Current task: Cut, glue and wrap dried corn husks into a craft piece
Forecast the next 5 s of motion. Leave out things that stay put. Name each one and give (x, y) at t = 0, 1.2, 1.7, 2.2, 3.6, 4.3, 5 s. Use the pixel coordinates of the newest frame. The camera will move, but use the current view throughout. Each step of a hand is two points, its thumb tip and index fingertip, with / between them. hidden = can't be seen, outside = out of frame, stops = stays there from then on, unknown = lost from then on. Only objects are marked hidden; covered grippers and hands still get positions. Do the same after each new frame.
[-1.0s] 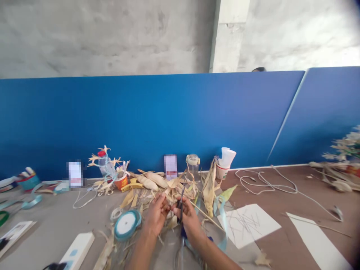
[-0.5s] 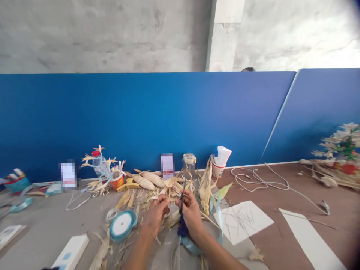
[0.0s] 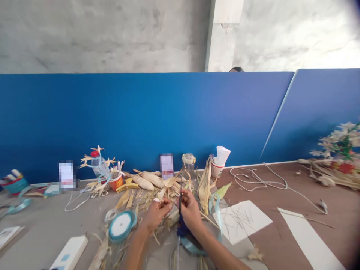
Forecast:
black-handled scissors: (181, 202) (170, 211) (169, 211) (171, 211) (170, 212) (177, 207) (174, 204)
small corn husk flower: (160, 202) (161, 195) (161, 195) hidden (158, 194) (158, 194) hidden
left hand: (175, 204)/(172, 209) (169, 196)/(165, 197) (170, 196)/(166, 198) unknown
right hand: (176, 200)/(179, 192) (167, 213)/(165, 206) (168, 214)/(164, 203) (167, 213)/(167, 208) (166, 215)/(166, 209) (172, 204)/(172, 199) (173, 209)/(168, 202)

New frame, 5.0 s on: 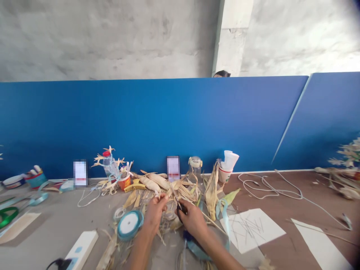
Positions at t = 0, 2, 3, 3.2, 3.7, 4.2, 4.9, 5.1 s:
small corn husk flower: hidden (172, 190) (171, 195) (171, 195) (172, 196) (174, 197) (168, 196) (167, 196)
right hand: (180, 211)/(175, 204) (180, 187)/(178, 190) (176, 190)/(173, 192) (175, 191)/(172, 192) (176, 192)/(172, 192) (177, 192)/(175, 190) (180, 211)/(178, 206) (180, 210)/(177, 208)

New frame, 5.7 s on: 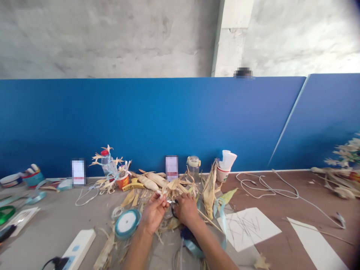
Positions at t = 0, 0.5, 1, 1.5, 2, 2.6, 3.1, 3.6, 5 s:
black-handled scissors: (174, 208) (172, 209) (176, 194) (186, 212) (189, 212) (188, 214) (189, 215) (190, 216) (192, 220)
small corn husk flower: (162, 194) (161, 195) (160, 195) (162, 195) (164, 196) (164, 198) (164, 198) (164, 198) (166, 207)
left hand: (164, 197)/(160, 196) (165, 198)/(160, 196) (163, 198)/(160, 196) (163, 198)/(161, 197) (165, 202)/(163, 201) (167, 204)/(165, 203) (167, 207)/(165, 206) (167, 208)/(166, 208) (168, 215)/(167, 214)
right hand: (176, 207)/(176, 203) (176, 210)/(172, 205) (175, 191)/(172, 185) (186, 215)/(180, 207) (188, 214)/(184, 211) (188, 216)/(184, 216) (190, 219)/(187, 220) (190, 221)/(189, 221) (198, 227)/(191, 228)

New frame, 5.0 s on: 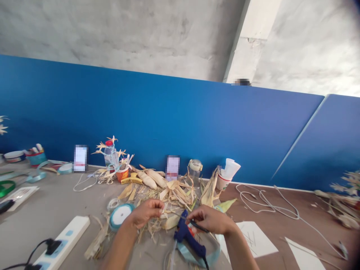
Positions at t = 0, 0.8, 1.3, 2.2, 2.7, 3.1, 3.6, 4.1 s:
black-handled scissors: (195, 224) (197, 216) (200, 228) (200, 232) stops
small corn husk flower: (163, 205) (159, 197) (161, 207) (163, 214) (164, 215) stops
left hand: (164, 214)/(163, 213) (161, 201)/(160, 200) (162, 211)/(160, 212) (163, 220)/(162, 219) (164, 219)/(163, 220) stops
right hand: (193, 232)/(186, 231) (191, 222)/(187, 219) (199, 240)/(193, 236) (201, 245)/(193, 240) (200, 246)/(193, 241) (201, 246)/(195, 244) (199, 248)/(195, 245) (201, 243)/(197, 246)

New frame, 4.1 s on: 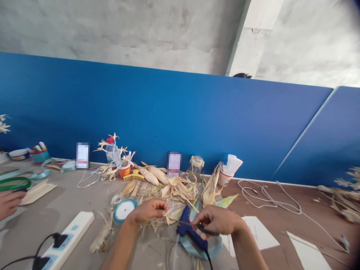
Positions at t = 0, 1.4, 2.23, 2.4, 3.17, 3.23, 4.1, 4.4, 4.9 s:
black-handled scissors: (201, 228) (165, 211) (163, 214) stops
small corn husk flower: (168, 210) (160, 191) (163, 190) (162, 191) (162, 191) (162, 191) (159, 189) (160, 191) (164, 191)
left hand: (168, 215)/(166, 216) (161, 192)/(158, 192) (164, 192)/(161, 191) (164, 192)/(161, 190) (163, 193)/(161, 191) (162, 193)/(160, 191) (157, 191)/(154, 191) (162, 193)/(159, 191) (167, 193)/(164, 192)
right hand: (203, 237)/(200, 240) (168, 212)/(168, 204) (167, 186)/(167, 188) (167, 186)/(168, 190) (169, 188)/(168, 193) (169, 188)/(168, 194) (168, 189)/(170, 193) (165, 193)/(164, 192) (167, 190)/(168, 193)

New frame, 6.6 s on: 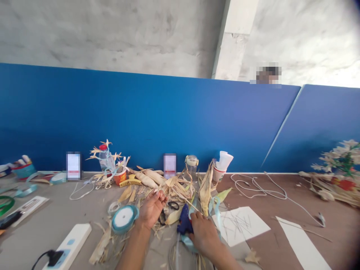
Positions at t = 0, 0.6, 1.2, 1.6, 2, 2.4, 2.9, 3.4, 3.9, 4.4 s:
blue hot glue gun: (185, 223) (188, 219) (174, 207) stops
right hand: (194, 235)/(191, 222) (191, 230)/(187, 217) (175, 220)/(174, 214) (170, 216)/(170, 213) (171, 215)/(173, 214) (172, 215)/(172, 213) (171, 216)/(173, 217) (170, 216)/(173, 218) (170, 215)/(172, 218) (172, 216)/(174, 215)

